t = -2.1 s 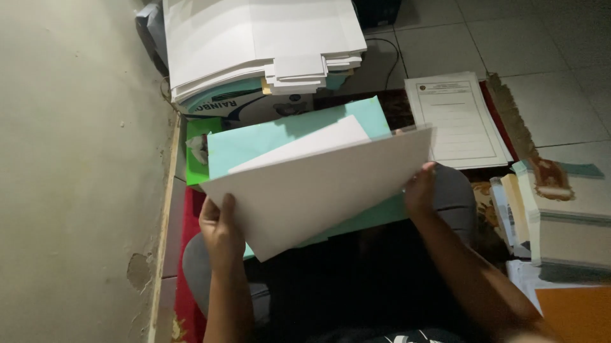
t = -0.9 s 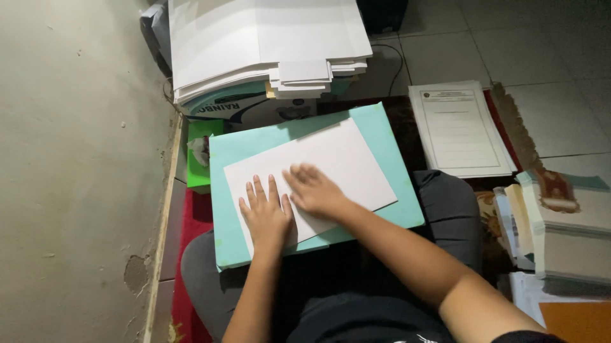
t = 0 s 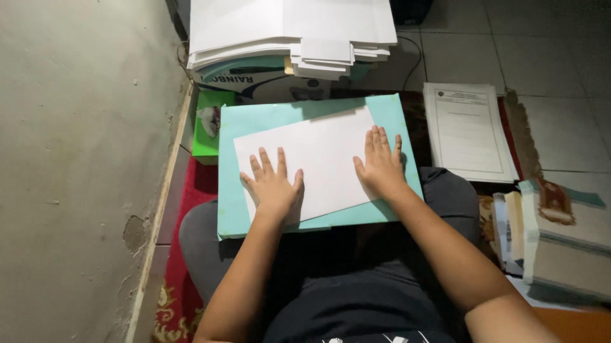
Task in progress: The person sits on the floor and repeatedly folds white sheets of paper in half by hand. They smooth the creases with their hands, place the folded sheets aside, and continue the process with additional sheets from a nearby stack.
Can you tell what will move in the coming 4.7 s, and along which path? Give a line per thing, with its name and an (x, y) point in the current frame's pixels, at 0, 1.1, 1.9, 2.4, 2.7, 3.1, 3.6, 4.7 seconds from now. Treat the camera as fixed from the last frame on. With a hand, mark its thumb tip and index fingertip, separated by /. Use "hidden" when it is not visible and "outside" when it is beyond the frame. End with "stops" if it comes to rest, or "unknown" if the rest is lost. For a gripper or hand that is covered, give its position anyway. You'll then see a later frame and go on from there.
left hand: (301, 170)/(279, 150) (263, 181)/(245, 164) (283, 145)/(270, 128) (272, 180)/(250, 162) (278, 166)/(256, 149) (302, 144)/(295, 126) (274, 150)/(254, 134) (288, 144)/(277, 128)
right hand: (352, 159)/(366, 134) (357, 162)/(366, 138) (327, 127)/(342, 116) (354, 151)/(371, 131) (349, 146)/(362, 125) (304, 139)/(301, 118) (330, 123)/(345, 101) (291, 156)/(300, 132)

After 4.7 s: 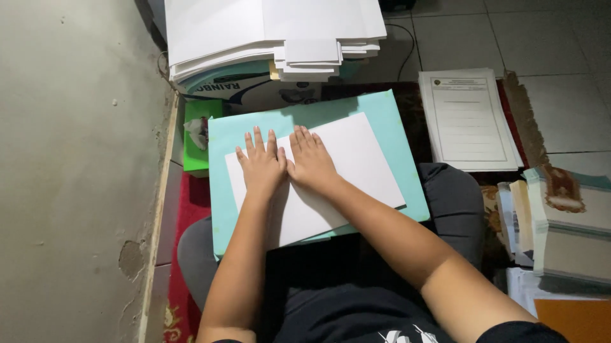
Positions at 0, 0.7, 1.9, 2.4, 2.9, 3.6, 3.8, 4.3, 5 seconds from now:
folded white paper folder: (313, 181) (310, 189) (314, 188) (306, 191) (312, 187) (311, 183) (312, 183) (310, 187) (315, 186)
left hand: (282, 150)/(270, 133) (286, 217)/(263, 194) (260, 168)/(246, 150) (254, 173)/(244, 153) (275, 184)/(262, 165) (279, 169)/(264, 151) (303, 158)/(298, 136) (256, 173)/(237, 158) (294, 173)/(284, 152)
right hand: (286, 162)/(294, 135) (362, 187)/(375, 157) (298, 156)/(306, 129) (333, 150)/(350, 124) (320, 151)/(334, 124) (333, 157)/(348, 129) (303, 151)/(310, 124) (340, 133)/(352, 111) (297, 175)/(291, 147)

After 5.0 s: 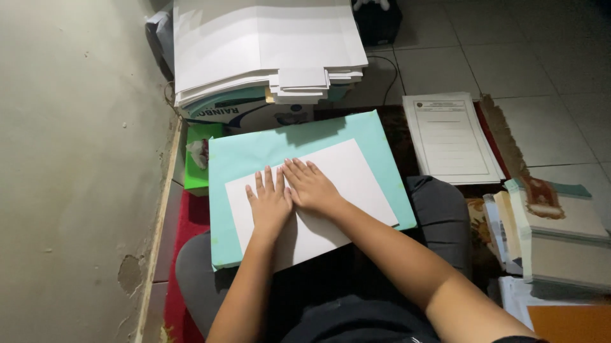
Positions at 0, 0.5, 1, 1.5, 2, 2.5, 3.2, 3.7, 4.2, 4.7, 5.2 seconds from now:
folded white paper folder: (308, 202) (303, 206) (306, 212) (308, 210) (307, 210) (310, 211) (307, 210) (311, 220) (306, 219) (308, 222) (324, 241)
left hand: (288, 190)/(278, 171) (256, 182)/(238, 168) (249, 212)/(237, 193) (276, 184)/(264, 167) (261, 196)/(246, 179) (279, 195)/(269, 176) (266, 171)/(253, 155) (258, 209)/(242, 191) (289, 185)/(284, 165) (252, 171)/(235, 155) (314, 271)/(313, 235)
right hand: (291, 191)/(284, 166) (307, 154)/(317, 136) (342, 189)/(351, 162) (313, 176)/(311, 154) (313, 165)/(319, 143) (308, 190)/(313, 164) (301, 153)/(311, 135) (348, 182)/(355, 158) (298, 185)/(299, 160) (304, 145)/(316, 115) (337, 182)/(341, 154)

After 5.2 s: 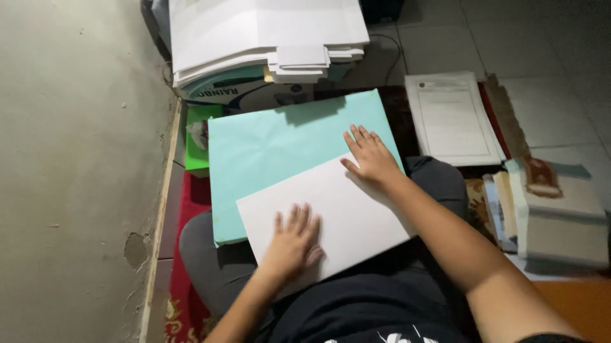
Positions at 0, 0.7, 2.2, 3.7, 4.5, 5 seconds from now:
folded white paper folder: (327, 221) (319, 178) hidden hidden hidden hidden
white paper sheet with flaps: (261, 11) (261, 11) (261, 11) (258, 45) (268, 48) (273, 49)
left hand: (316, 250)/(316, 216) (271, 233)/(285, 212) (322, 120)/(327, 119) (286, 94)/(281, 74) (282, 91)/(278, 66) (280, 94)/(278, 65)
right hand: (340, 164)/(344, 136) (431, 205)/(414, 193) (463, 164)/(464, 164) (300, 63)/(312, 46) (306, 63)/(313, 47) (302, 66)/(312, 47)

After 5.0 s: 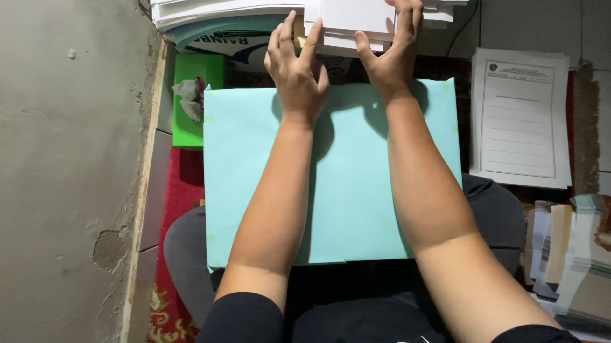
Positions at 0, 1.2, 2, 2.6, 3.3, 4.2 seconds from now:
white paper sheet with flaps: (323, 4) (327, 15) (335, 14) (324, 26) (317, 193) (308, 177)
left hand: (313, 65)/(318, 21) (318, 70)/(318, 23) (322, 65)/(326, 22) (358, 187)/(376, 182) (351, 251)/(346, 223) (331, 229)/(325, 196)
right hand: (359, 33)/(384, 2) (361, 18)/outside (383, 12)/(380, 18) (378, 133)/(372, 138) (373, 234)/(378, 219) (331, 214)/(330, 182)

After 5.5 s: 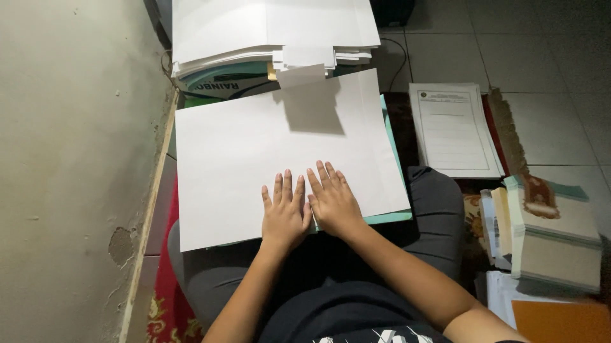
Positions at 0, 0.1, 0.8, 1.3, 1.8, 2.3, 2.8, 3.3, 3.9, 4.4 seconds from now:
white paper sheet with flaps: (286, 159) (286, 160) (288, 166) (273, 172) (241, 162) (248, 158) (248, 163) (246, 160) (250, 164) (253, 167)
left hand: (308, 205)/(302, 177) (310, 205)/(302, 177) (336, 233)/(340, 210) (337, 233)/(347, 224) (323, 218)/(323, 197) (326, 225)/(336, 217) (323, 233)/(329, 220) (322, 226)/(333, 211) (315, 238)/(336, 221) (305, 241)/(333, 224)
right hand: (308, 197)/(308, 171) (315, 196)/(316, 171) (394, 182)/(397, 169) (387, 212)/(387, 178) (325, 203)/(324, 185) (332, 206)/(328, 183) (331, 187)/(339, 160) (327, 178)/(334, 151) (336, 201)/(344, 173) (341, 129)/(351, 106)

